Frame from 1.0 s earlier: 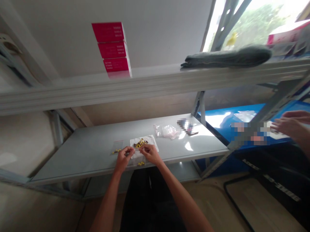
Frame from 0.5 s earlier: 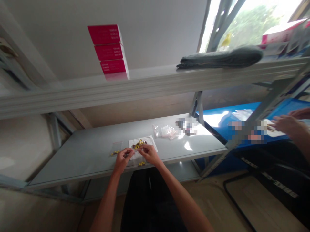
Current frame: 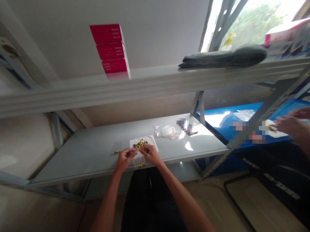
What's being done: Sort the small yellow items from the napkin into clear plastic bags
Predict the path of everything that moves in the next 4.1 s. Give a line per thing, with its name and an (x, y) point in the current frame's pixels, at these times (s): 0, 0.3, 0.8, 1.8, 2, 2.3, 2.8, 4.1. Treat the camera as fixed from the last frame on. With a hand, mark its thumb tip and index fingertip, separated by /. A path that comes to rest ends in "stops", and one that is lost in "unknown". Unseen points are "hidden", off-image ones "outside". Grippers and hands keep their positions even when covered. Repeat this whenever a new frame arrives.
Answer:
clear zip bag: (139, 159) (138, 161) (136, 158) (115, 149) stops
clear zip bag: hidden hidden hidden (167, 129) (156, 128) (135, 143) (135, 146) (133, 146)
left hand: (136, 152)/(136, 152) (136, 152)/(136, 153) (131, 150)/(131, 150) (111, 144)/(112, 143) (130, 146)/(126, 138) (138, 144)/(132, 134) (137, 145)/(133, 140) (134, 146)/(131, 140)
right hand: (139, 150)/(140, 153) (137, 151)/(138, 154) (143, 145)/(142, 146) (171, 125)/(170, 125) (156, 129)/(154, 131) (140, 140)/(138, 142) (144, 142)/(140, 140) (142, 142)/(139, 142)

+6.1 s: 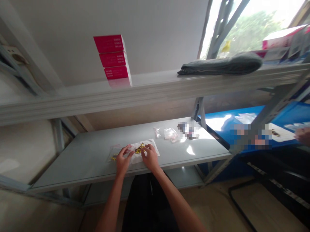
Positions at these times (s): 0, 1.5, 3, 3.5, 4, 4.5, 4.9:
clear zip bag: (133, 151) (134, 155) (132, 157) (133, 158) (133, 158) (133, 159) (129, 155)
left hand: (134, 151)/(131, 146) (139, 156)/(137, 149) (129, 150)/(130, 150) (130, 150)/(130, 150) (131, 151)/(132, 150) (135, 153)/(135, 152) (126, 150)/(125, 149)
right hand: (143, 151)/(140, 151) (140, 151)/(139, 152) (139, 156)/(136, 153) (142, 154)/(138, 153) (143, 150)/(141, 151) (140, 153)/(139, 153) (149, 152)/(145, 150)

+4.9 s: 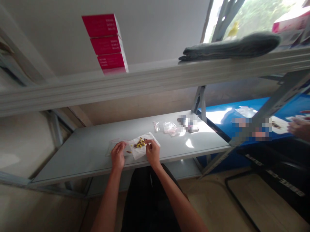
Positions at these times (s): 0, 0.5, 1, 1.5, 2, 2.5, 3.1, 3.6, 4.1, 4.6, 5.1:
clear zip bag: (128, 149) (129, 148) (133, 154) (134, 154) (136, 154) (136, 155) (136, 156) (137, 156) (136, 156) (117, 148) (116, 149)
left hand: (124, 144)/(124, 143) (125, 144)/(125, 144) (132, 147)/(132, 146) (133, 147)/(133, 146) (132, 147)/(132, 147) (134, 148)/(134, 148) (134, 148)/(134, 149) (135, 149)/(135, 151) (136, 148)/(137, 150) (115, 141)/(115, 142) (125, 148)/(123, 141)
right hand: (148, 146)/(144, 143) (143, 147)/(140, 147) (140, 145)/(140, 147) (138, 147)/(136, 149) (140, 146)/(139, 144) (138, 149)/(138, 153) (137, 148)/(137, 151) (139, 147)/(139, 155) (139, 147)/(140, 153) (142, 143)/(141, 152) (145, 141)/(144, 148)

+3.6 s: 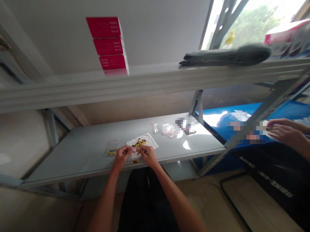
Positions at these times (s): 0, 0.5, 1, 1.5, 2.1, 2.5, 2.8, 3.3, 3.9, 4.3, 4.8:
clear zip bag: (135, 157) (134, 157) (115, 149) (114, 149) (112, 147) stops
clear zip bag: (155, 128) (155, 128) (155, 128) (155, 128) (155, 130) (142, 137) (135, 145) (135, 147) (132, 146) (129, 149) (128, 149)
left hand: (133, 149)/(133, 151) (134, 149)/(135, 151) (113, 141)/(113, 142) (123, 148)/(121, 142) (129, 154)/(132, 149) (130, 151)/(126, 140) (138, 150)/(134, 139) (138, 151)/(134, 142) (136, 151)/(132, 142) (138, 152)/(134, 144) (137, 152)/(134, 146)
right hand: (137, 148)/(137, 155) (137, 148)/(138, 154) (141, 143)/(139, 153) (144, 141)/(142, 149) (158, 130)/(156, 128) (146, 139)/(145, 139) (138, 146)/(137, 146) (143, 145)/(140, 144) (144, 142)/(141, 143) (136, 148)/(134, 149) (138, 150)/(135, 152)

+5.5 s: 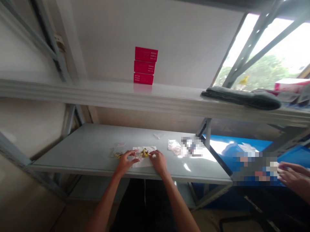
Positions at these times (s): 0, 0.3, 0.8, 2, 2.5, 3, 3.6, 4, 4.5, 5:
clear zip bag: (136, 155) (137, 155) (137, 156) (140, 156) (136, 160) (136, 160) stops
right hand: (152, 155)/(150, 155) (151, 153)/(149, 154) (153, 151)/(149, 149) (144, 154)/(143, 158) (146, 154)/(143, 155) (150, 155)/(149, 156) (145, 154)/(144, 156) (142, 157)/(142, 160) (146, 154)/(143, 154) (148, 156)/(146, 157)

